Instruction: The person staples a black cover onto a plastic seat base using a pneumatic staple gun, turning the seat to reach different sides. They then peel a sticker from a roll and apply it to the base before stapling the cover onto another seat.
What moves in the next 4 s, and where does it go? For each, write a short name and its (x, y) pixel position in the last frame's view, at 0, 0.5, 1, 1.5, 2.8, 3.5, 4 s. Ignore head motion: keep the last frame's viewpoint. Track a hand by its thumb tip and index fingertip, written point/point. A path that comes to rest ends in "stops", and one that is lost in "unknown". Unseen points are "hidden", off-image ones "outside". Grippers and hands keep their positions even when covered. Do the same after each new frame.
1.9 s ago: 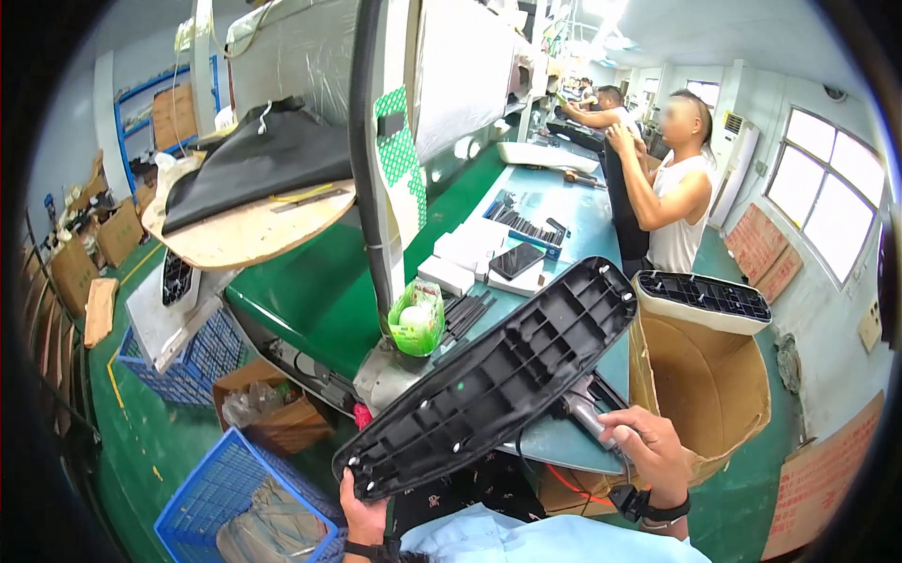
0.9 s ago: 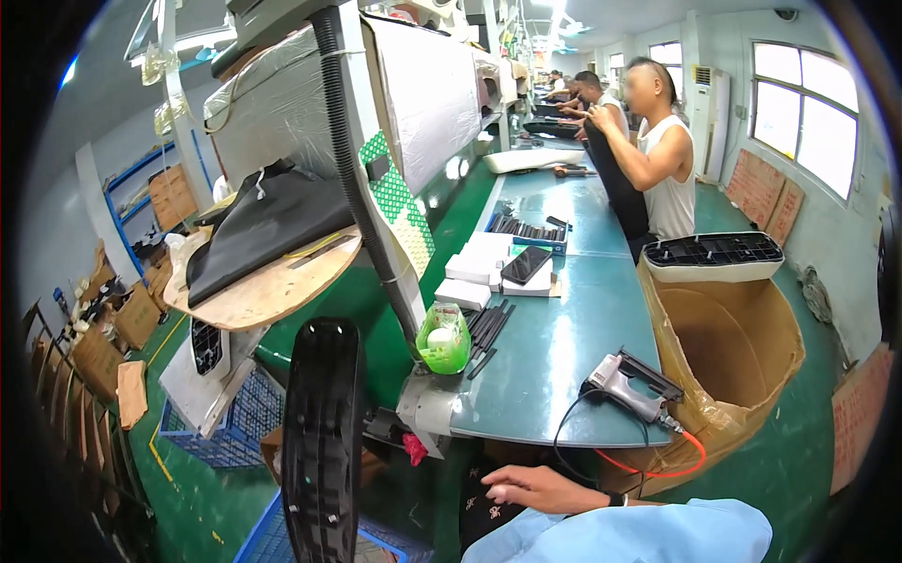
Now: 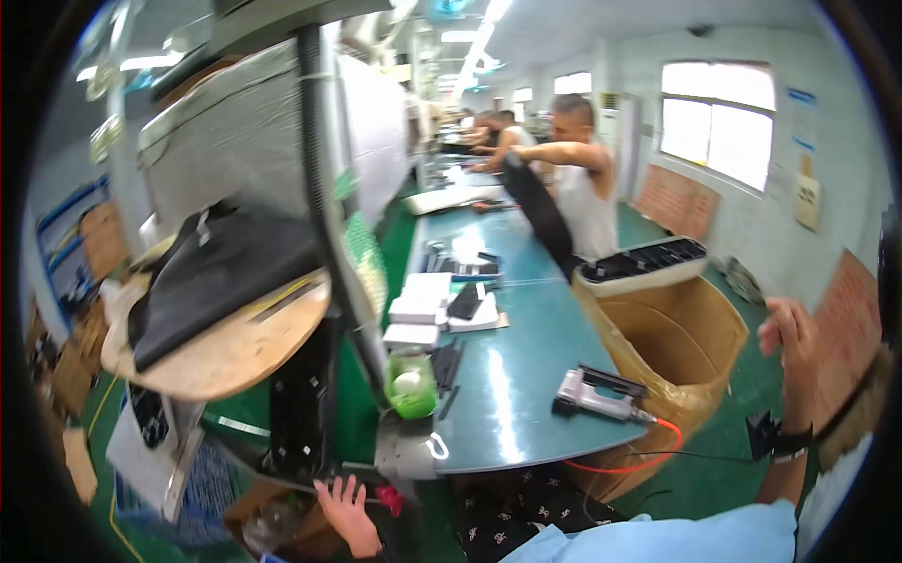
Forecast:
black seat with loose cover: (537, 211) (537, 211) (537, 211) (537, 211) (577, 358) (493, 394) (446, 440)
left hand: (322, 488)/(323, 476) (457, 500)/(466, 497) (501, 478)/(510, 479) (510, 457)/(504, 452) (515, 420)/(526, 418) (442, 461)/(448, 427) (472, 432)/(505, 415)
right hand: (788, 308)/(774, 309) (784, 378)/(788, 368) (686, 430)/(687, 415) (612, 427)/(611, 401) (624, 369)/(609, 353) (579, 453)/(559, 446) (556, 464)/(534, 459)

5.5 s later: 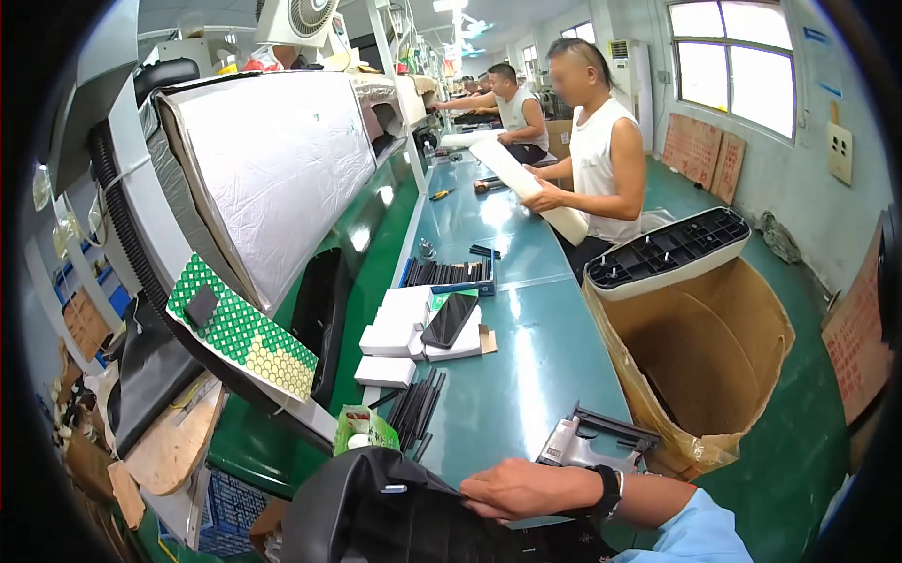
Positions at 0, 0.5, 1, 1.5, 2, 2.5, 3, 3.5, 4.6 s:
black seat with loose cover: (416, 524) (381, 511) (393, 524) (434, 554) (430, 530) (454, 535) (437, 543) stops
left hand: (447, 440)/(485, 428) (426, 419)/(457, 403) (444, 494)/(468, 479) (392, 484)/(435, 492) (358, 477)/(434, 520) (356, 479)/(435, 527) (356, 478)/(435, 524) (356, 481)/(438, 523) (403, 481)/(434, 524)
right hand: (467, 499)/(479, 489) (456, 546)/(473, 535) (454, 526)/(463, 520) (468, 535)/(480, 528) (462, 541)/(471, 532) (510, 525)/(516, 517) (468, 543)/(481, 519) (475, 533)/(485, 526) (490, 546)/(502, 538)

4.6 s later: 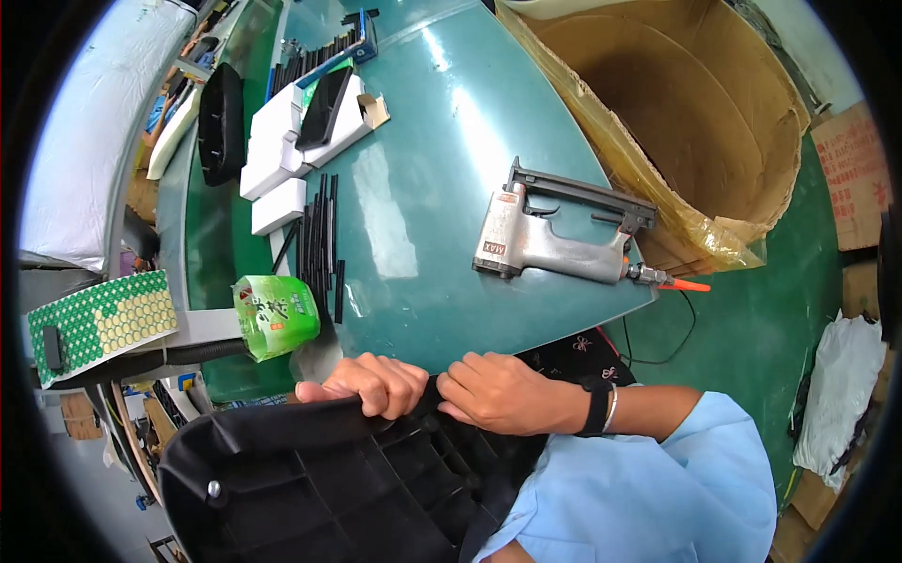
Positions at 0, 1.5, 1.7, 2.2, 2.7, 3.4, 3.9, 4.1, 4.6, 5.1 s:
black seat with loose cover: (345, 479) (340, 500) (337, 487) (322, 513) (294, 538) (311, 532) (301, 542) (302, 535) (294, 539) (282, 545)
left hand: (284, 389)/(363, 414) (323, 345)/(378, 391) (300, 345)/(366, 388) (216, 381)/(303, 403) (176, 426)/(247, 425) (187, 406)/(257, 355) (186, 420)/(246, 377) (187, 415)/(248, 375) (192, 429)/(240, 411) (192, 521)/(234, 487)
right hand: (452, 407)/(464, 394) (265, 460)/(242, 426) (277, 417)/(268, 399) (311, 453)/(323, 448) (284, 486)/(253, 480) (223, 472)/(183, 467) (252, 501)/(206, 508) (241, 488)/(196, 481) (312, 498)/(292, 488) (296, 479)/(267, 465)

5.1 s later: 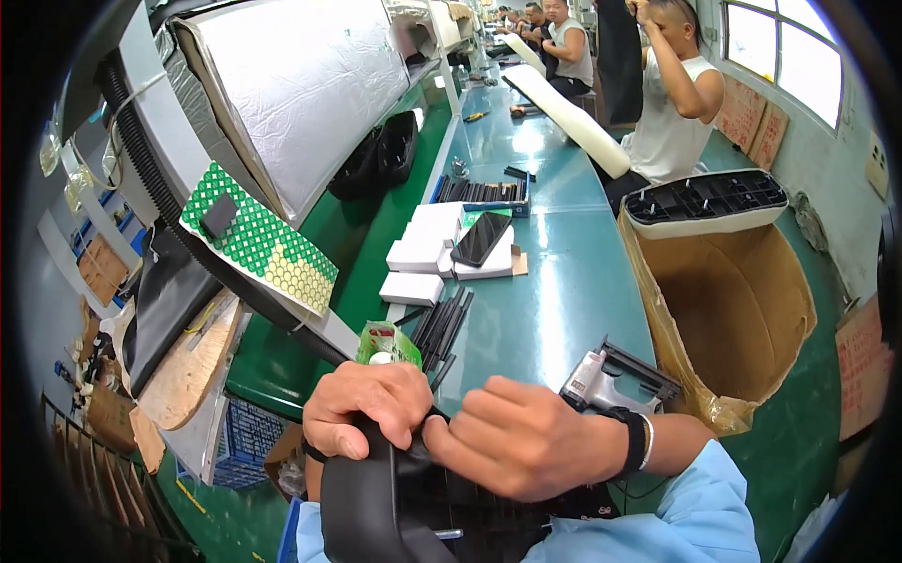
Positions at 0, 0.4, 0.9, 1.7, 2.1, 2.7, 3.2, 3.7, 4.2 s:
black seat with loose cover: (416, 500) (429, 497) (414, 521) (450, 551) (454, 556) outside (463, 533) (461, 549) (443, 530)
left hand: (343, 449)/(400, 442) (345, 457)/(393, 444) (363, 405)/(403, 413) (447, 520)/(436, 493) (474, 521)/(464, 498) (466, 502)/(436, 492) (479, 521)/(456, 483) (448, 501)/(417, 495) (431, 506)/(399, 496)
right hand: (459, 453)/(456, 432) (456, 442)/(461, 419) (474, 537)/(459, 525) (506, 491)/(523, 521) (493, 473)/(496, 502) (482, 530)/(522, 530) (492, 452)/(520, 481) (455, 496)/(454, 505) (465, 493)/(507, 505)

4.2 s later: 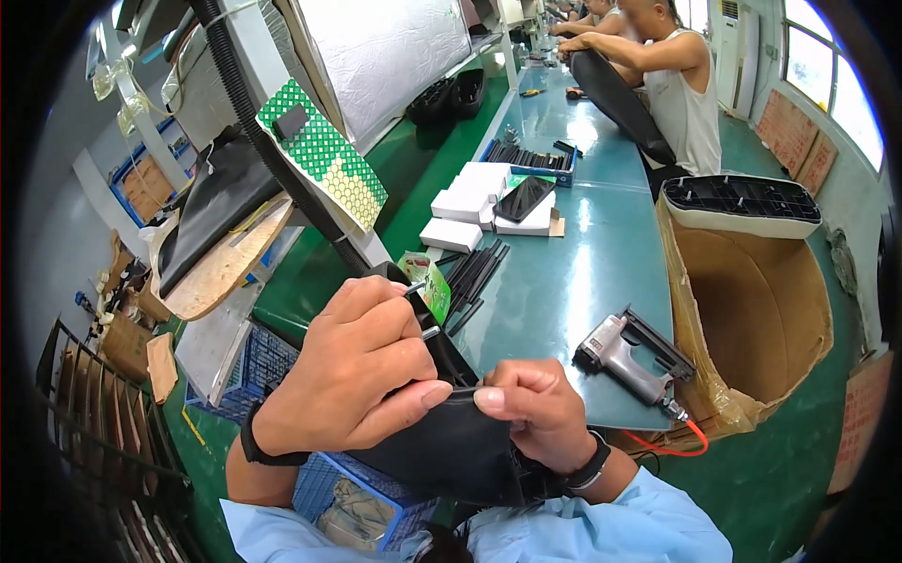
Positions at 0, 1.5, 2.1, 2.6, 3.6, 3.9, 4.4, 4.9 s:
black seat with loose cover: (444, 429) (527, 400) (523, 379) (524, 382) (539, 388) (564, 376) (578, 345) (570, 334)
left hand: (440, 393)/(411, 378) (610, 280)/(562, 281) (588, 283)/(542, 279) (605, 281)/(564, 284) (641, 291)/(606, 291) (678, 331)/(643, 311) (649, 352)/(624, 341) (647, 342)/(616, 337)
right hand: (474, 397)/(512, 421) (559, 377)/(589, 386) (559, 325)/(581, 363) (554, 327)/(539, 352) (588, 327)/(563, 332) (622, 314)/(600, 303) (636, 339)/(613, 326) (625, 371)/(622, 385)

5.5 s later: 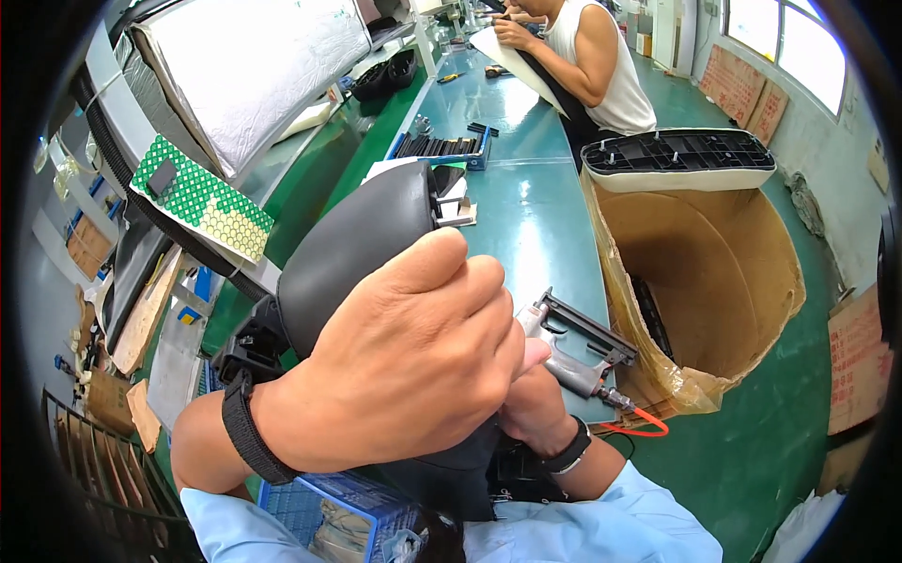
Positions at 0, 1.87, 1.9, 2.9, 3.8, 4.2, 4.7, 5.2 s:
black seat with loose cover: (402, 324) (373, 310) (374, 309) (364, 313) (406, 306) (392, 310) (380, 309) (380, 336)
left hand: (487, 357)/(456, 355) (488, 390)/(446, 396) (493, 395)/(447, 399) (464, 404)/(426, 406) (514, 427)/(491, 419) (492, 422)/(458, 419) (508, 421)/(472, 421) (509, 467)/(476, 455)
right hand: (466, 370)/(455, 368) (459, 401)/(452, 410) (462, 398)/(455, 406) (471, 475)/(447, 452) (500, 392)/(498, 404) (491, 439)/(466, 442) (472, 436)/(470, 443) (468, 422)/(459, 431)

